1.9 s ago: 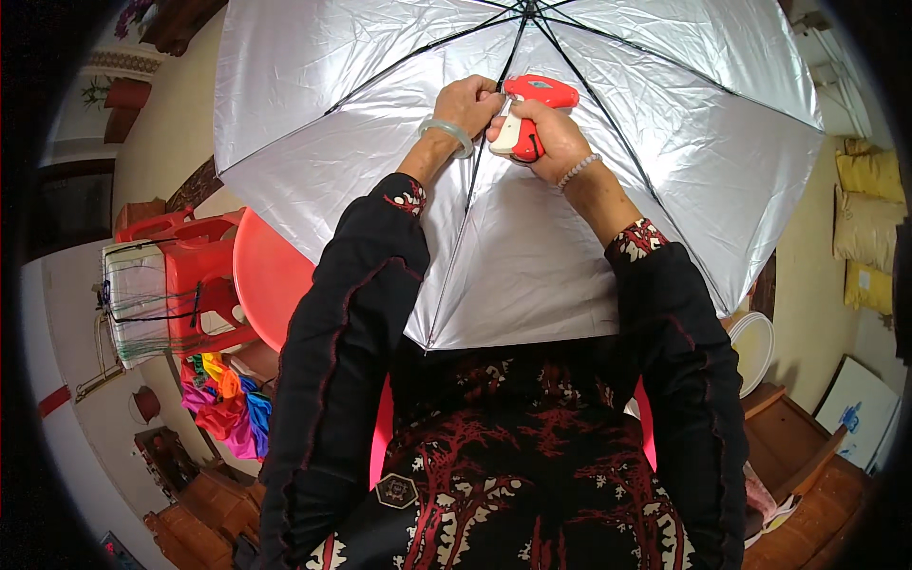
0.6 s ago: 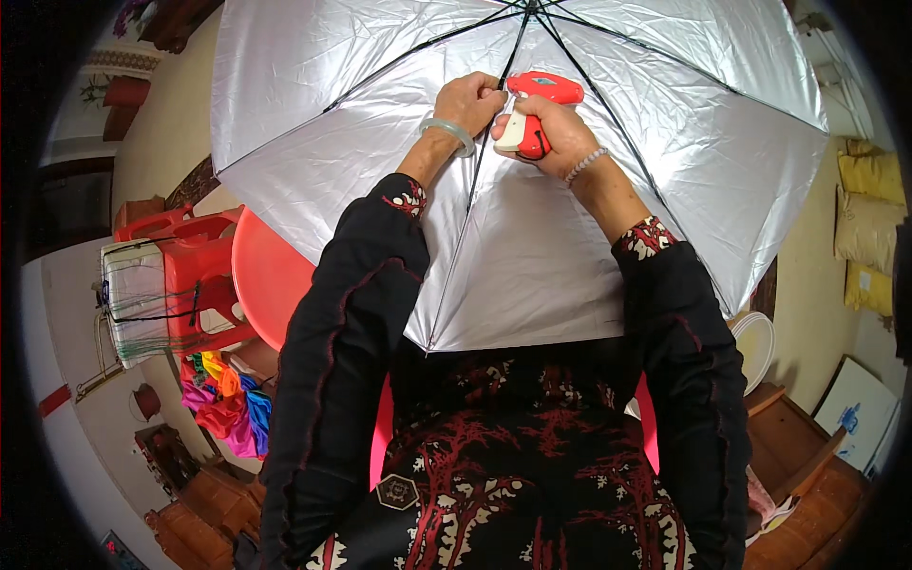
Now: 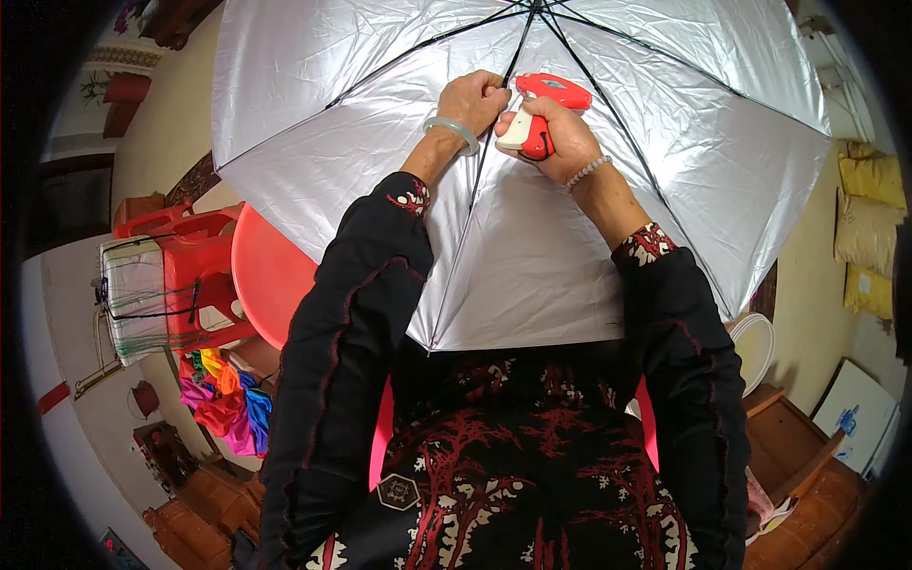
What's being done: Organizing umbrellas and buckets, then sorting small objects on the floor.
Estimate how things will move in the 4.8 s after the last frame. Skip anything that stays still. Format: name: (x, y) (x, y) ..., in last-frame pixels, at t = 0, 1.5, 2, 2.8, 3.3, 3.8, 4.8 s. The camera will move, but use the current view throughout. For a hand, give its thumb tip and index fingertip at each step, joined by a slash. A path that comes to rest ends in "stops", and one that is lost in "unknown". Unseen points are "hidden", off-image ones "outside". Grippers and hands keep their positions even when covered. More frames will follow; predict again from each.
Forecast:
pink umbrella with silver lining: (530, 85) (536, 75) (534, 75) (535, 63) (541, 81) (542, 80) (560, 67)
red and white tagging gun: (542, 111) (551, 97) (534, 103) (587, 83) (533, 101) (529, 112) (762, 262)
left hand: (506, 93)/(495, 87) (510, 84)/(502, 83) (501, 85)/(496, 82) (460, 42)/(456, 35) (486, 75)/(495, 82) (484, 76)/(492, 80) (484, 87)/(477, 76)
right hand: (529, 103)/(517, 101) (535, 93)/(525, 91) (519, 94)/(508, 95) (569, 76)/(562, 74) (518, 97)/(510, 95) (509, 105)/(503, 105) (758, 253)/(757, 243)

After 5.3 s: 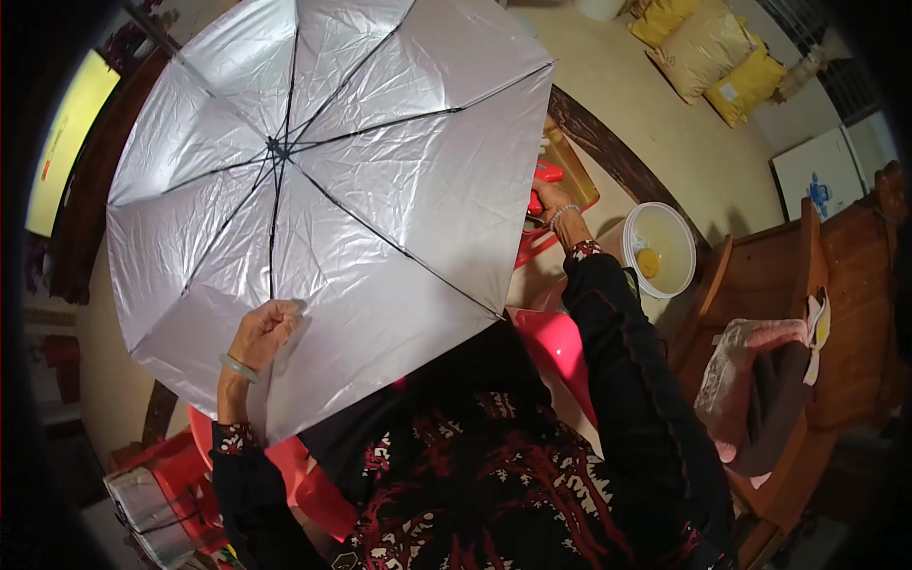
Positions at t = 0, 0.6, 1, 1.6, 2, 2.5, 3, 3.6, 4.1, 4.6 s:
pink umbrella with silver lining: (306, 178) (292, 231) (279, 228) (264, 238) (264, 200) (264, 204) (275, 191) outside hidden hidden
left hand: (291, 322)/(296, 313) (370, 402)/(360, 376) (352, 393)/(346, 384) (393, 420)/(390, 418) (403, 400)/(401, 397) (411, 399)/(404, 396) (416, 394)/(407, 387) (349, 371)/(353, 364) (204, 341)/(222, 314) (276, 352)/(278, 337)
right hand: (523, 177)/(521, 177) (537, 179)/(547, 186) (544, 132)/(543, 139) (244, 482)/(183, 468) outside (192, 54)/(206, 30) (216, 92)/(219, 90) outside outside/(164, 1) unknown

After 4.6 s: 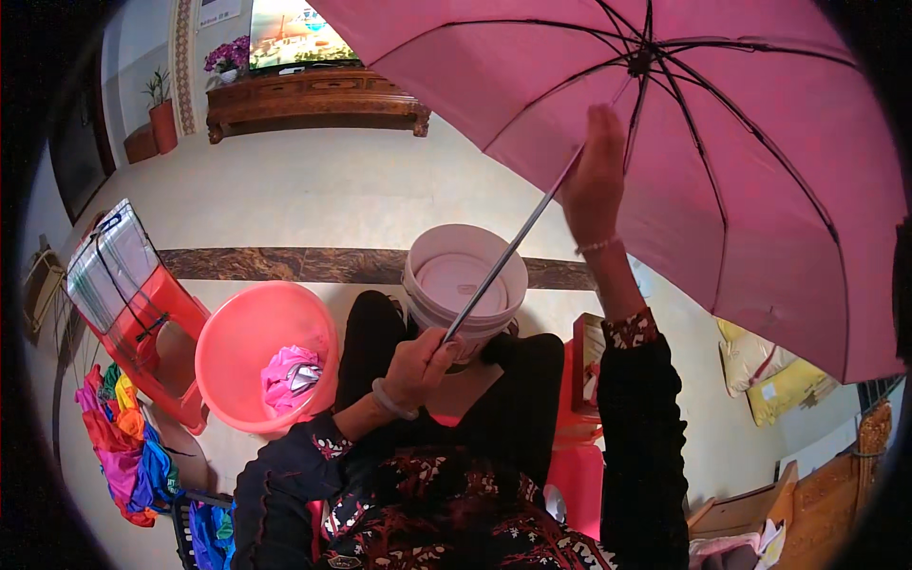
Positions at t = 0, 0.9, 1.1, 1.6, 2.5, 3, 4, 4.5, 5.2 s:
pink umbrella with silver lining: (656, 100) (659, 110) (657, 107) (664, 119) (646, 137) (600, 130) (434, 244) (462, 250) (517, 386)
left hand: (455, 347)/(457, 343) (459, 376)/(459, 359) (460, 381)/(460, 360) (457, 383)/(458, 359) (457, 357)/(464, 343) (500, 322)/(495, 309) (423, 272)/(430, 254) (454, 281)/(459, 273) (510, 401)/(510, 380)
right hand: (577, 146)/(585, 115) (647, 103)/(625, 107) (644, 106)/(622, 107) (656, 109)/(634, 104) (639, 114)/(625, 125) (613, 144)/(598, 150) (420, 315)/(415, 335) (590, 197)/(576, 196) (439, 307)/(438, 311)

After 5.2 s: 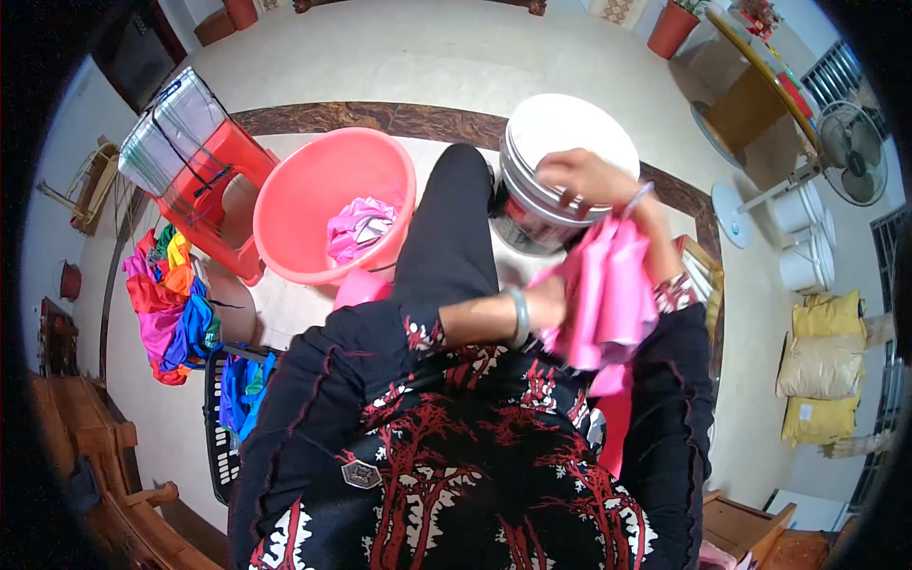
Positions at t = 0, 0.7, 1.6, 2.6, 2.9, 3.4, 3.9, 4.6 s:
pink umbrella with silver lining: (601, 292) (592, 295) (327, 157) (400, 214) (400, 214) hidden hidden hidden
stack of white buckets: (564, 168) (552, 169) (559, 161) (580, 163) (577, 162) (561, 159) (544, 168) (584, 164)
left hand: (589, 306)/(596, 283) (556, 308)/(562, 307) (345, 191)/(351, 183) (401, 148)/(404, 151) (452, 148)/(454, 152) (494, 148)/(487, 156) (492, 125)/(486, 131) (543, 106)/(538, 100)
right hand: (543, 179)/(540, 183) (592, 218)/(585, 207) (541, 174)/(535, 176) (569, 204)/(565, 204) (641, 229)/(639, 228) (612, 212)/(616, 211) (657, 283)/(658, 282) (662, 364)/(656, 368)

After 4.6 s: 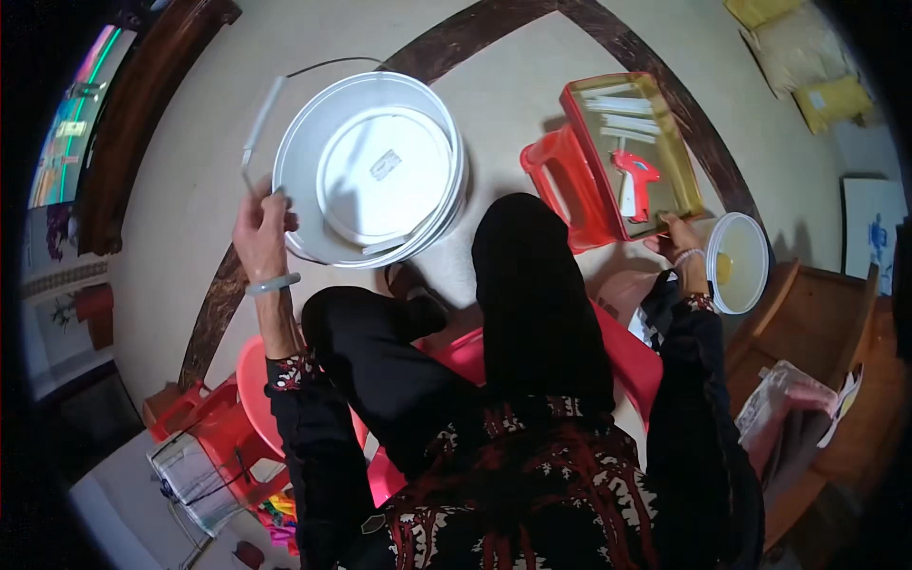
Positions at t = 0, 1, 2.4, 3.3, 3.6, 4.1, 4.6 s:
red and white tagging gun: (636, 181) (636, 181) (636, 181) (638, 118) stops
stack of white buckets: (372, 171) (347, 189) (244, 257) (250, 239) stops
rectangular gold tin tray: (631, 154) (631, 154) (626, 128) (636, 95) stops
small red plastic stool: (567, 185) (567, 185) (576, 176) (587, 139) stops
white bucket with teal label: (630, 296) (630, 296) (630, 296) (630, 296) (630, 296) (630, 296) (650, 299)
left hand: (272, 198)/(267, 187) (201, 168)/(211, 160) (169, 308)/(174, 316) (197, 273)/(199, 274) (223, 264)/(224, 261) (242, 276)/(248, 276) (267, 294)/(274, 291)
right hand: (650, 206)/(647, 209) (692, 318)/(694, 324) (635, 184)/(631, 182) (656, 147)/(653, 148) (680, 196)/(680, 199) (612, 255)/(616, 256) (597, 300)/(598, 297)

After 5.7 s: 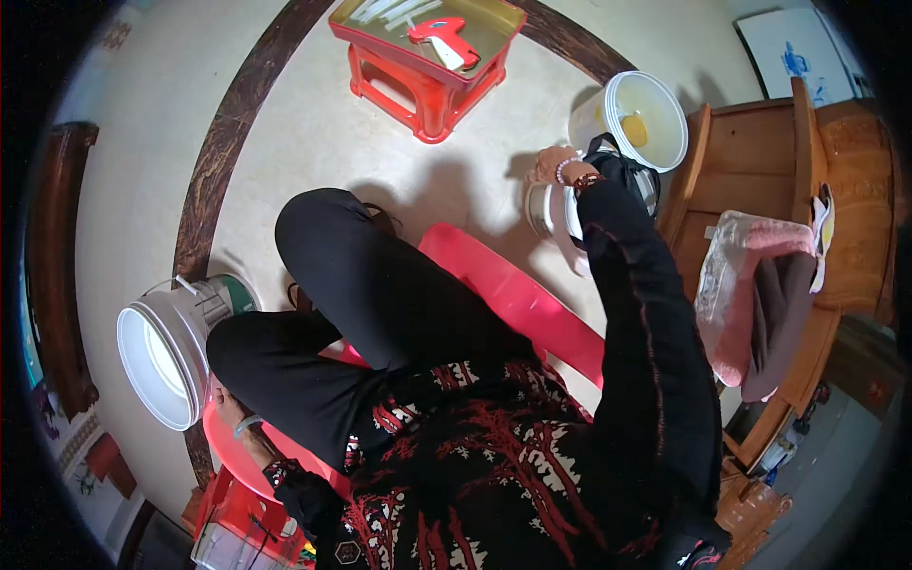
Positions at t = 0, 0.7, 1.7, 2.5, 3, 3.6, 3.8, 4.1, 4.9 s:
stack of white buckets: (178, 346) (178, 346) (168, 360) (179, 378) stops
white bucket with teal label: (570, 211) (571, 217) (552, 167) (261, 151) hidden hidden hidden hidden hidden
black bag with straps: (621, 177) (615, 202) (655, 187) hidden hidden hidden hidden hidden hidden
left hand: (217, 378)/(219, 370) (206, 360)/(208, 354) (209, 360)/(210, 353) (311, 339)/(297, 327) (119, 331)/(145, 308) (181, 299)/(183, 290) (129, 293)/(133, 283) (95, 284)/(105, 279) (77, 356)/(93, 363)
right hand: (535, 175)/(544, 175) (580, 223)/(582, 231) (732, 72)/(716, 86) unknown

